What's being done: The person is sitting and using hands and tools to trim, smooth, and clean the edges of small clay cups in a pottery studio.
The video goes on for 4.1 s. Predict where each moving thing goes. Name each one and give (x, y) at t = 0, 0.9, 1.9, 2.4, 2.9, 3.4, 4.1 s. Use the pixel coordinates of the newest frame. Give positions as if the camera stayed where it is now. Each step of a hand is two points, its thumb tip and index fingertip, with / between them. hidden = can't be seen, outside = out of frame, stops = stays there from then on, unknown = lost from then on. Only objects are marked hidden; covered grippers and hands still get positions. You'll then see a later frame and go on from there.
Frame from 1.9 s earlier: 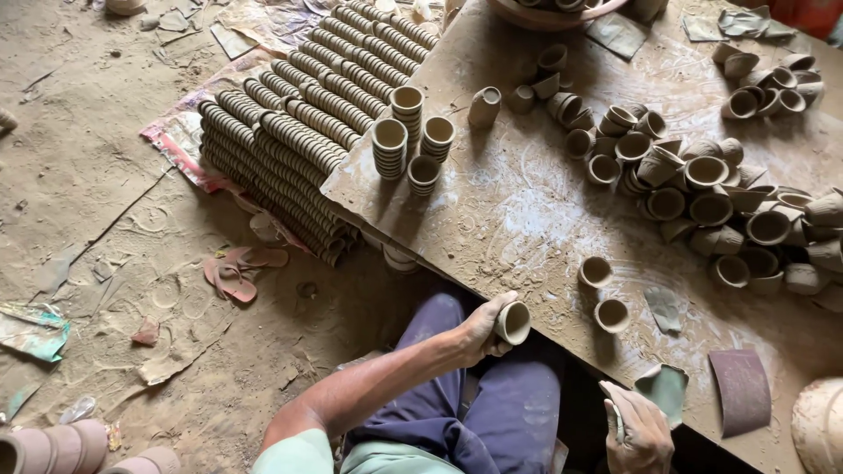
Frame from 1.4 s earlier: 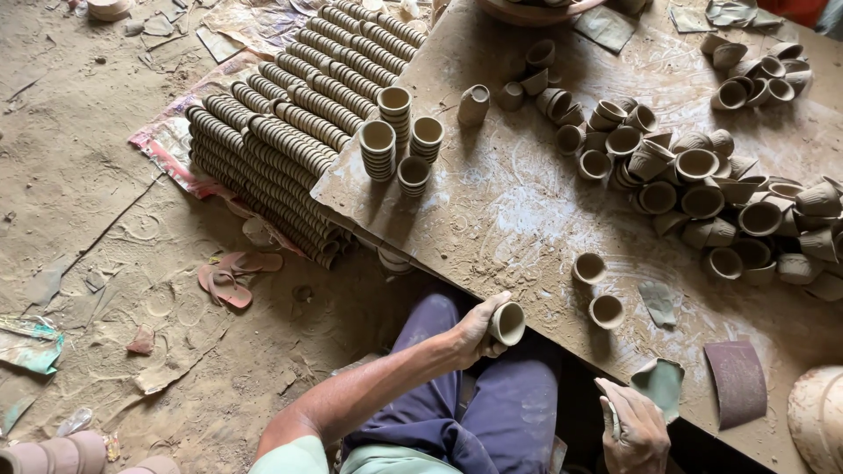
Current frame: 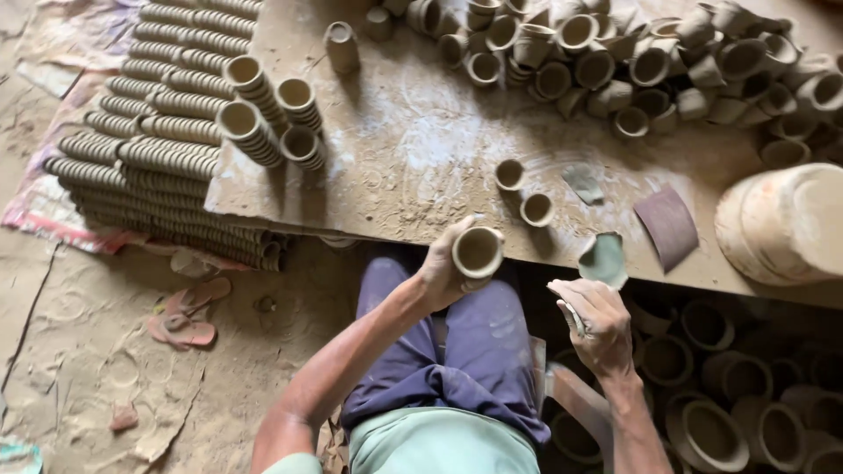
small clay cup: (477, 253) (571, 296) (542, 268) (546, 306) (545, 304) (555, 315) (538, 302)
grey-green sandpaper piece: (574, 316) (566, 334) (605, 309) (597, 304) (594, 286) (604, 281) (610, 284)
left hand: (469, 215)/(500, 246) (572, 270)/(583, 286) (543, 239)/(549, 259) (568, 303)/(564, 292) (562, 286)/(553, 302) (573, 289)/(574, 303) (556, 282)/(561, 289)
right hand: (558, 297)/(553, 282) (557, 325)/(554, 320) (611, 307)/(602, 292) (599, 306)/(625, 270) (595, 304)/(612, 269) (589, 303)/(592, 270) (603, 298)/(590, 274)

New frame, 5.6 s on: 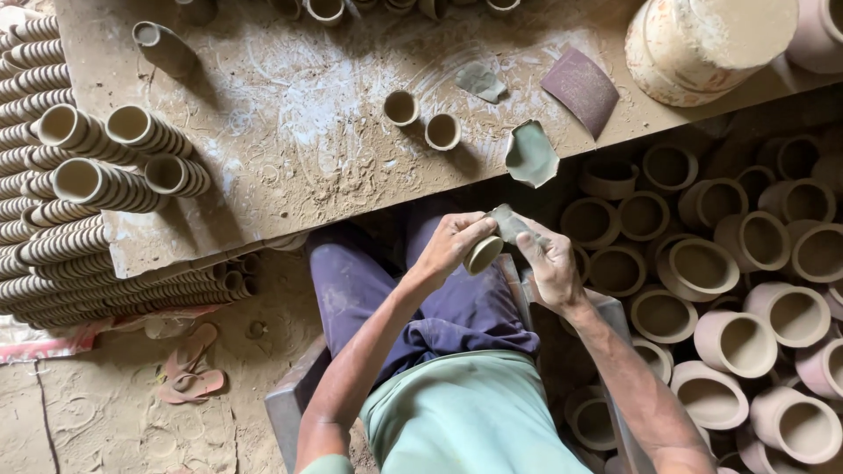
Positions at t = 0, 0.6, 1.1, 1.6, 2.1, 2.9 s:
small clay cup: (482, 253) (469, 233) (461, 230) (466, 245) (478, 228) (477, 214)
grey-green sandpaper piece: (511, 225) (493, 231) (482, 245) (481, 277) (487, 250) (493, 237)
left hand: (490, 223)/(494, 240) (462, 197)/(488, 216) (455, 192)/(478, 213) (464, 205)/(481, 228) (475, 199)/(490, 219) (485, 195)/(483, 193)
right hand: (520, 239)/(508, 210) (513, 239)/(504, 217) (493, 265)/(482, 244) (466, 270)/(462, 252) (470, 264)/(467, 246) (511, 223)/(489, 226)

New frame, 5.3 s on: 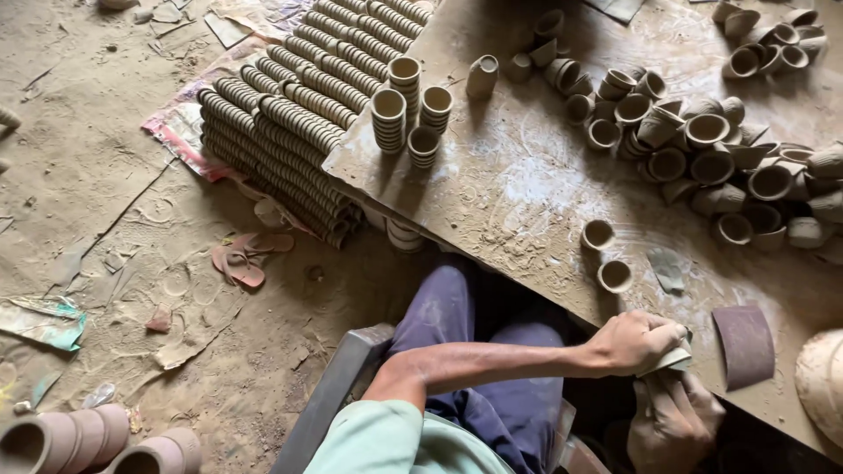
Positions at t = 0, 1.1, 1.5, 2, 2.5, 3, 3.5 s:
small clay cup: (668, 357) (644, 329) (644, 353) (654, 352) (644, 373) (656, 351) (659, 351)
grey-green sandpaper piece: (655, 382) (693, 392) (660, 373) (667, 374) (644, 398) (666, 378) (649, 382)
left hand: (676, 331)/(679, 351) (664, 305)/(670, 312) (662, 319)/(662, 347) (664, 320)/(675, 349) (664, 362)/(679, 363) (664, 325)/(672, 354) (671, 327)/(674, 352)
right hand: (637, 456)/(636, 443) (730, 408)/(709, 382) (639, 374)/(647, 361) (651, 370)/(650, 363) (649, 400)/(624, 392) (643, 370)/(649, 358) (636, 378)/(643, 363)

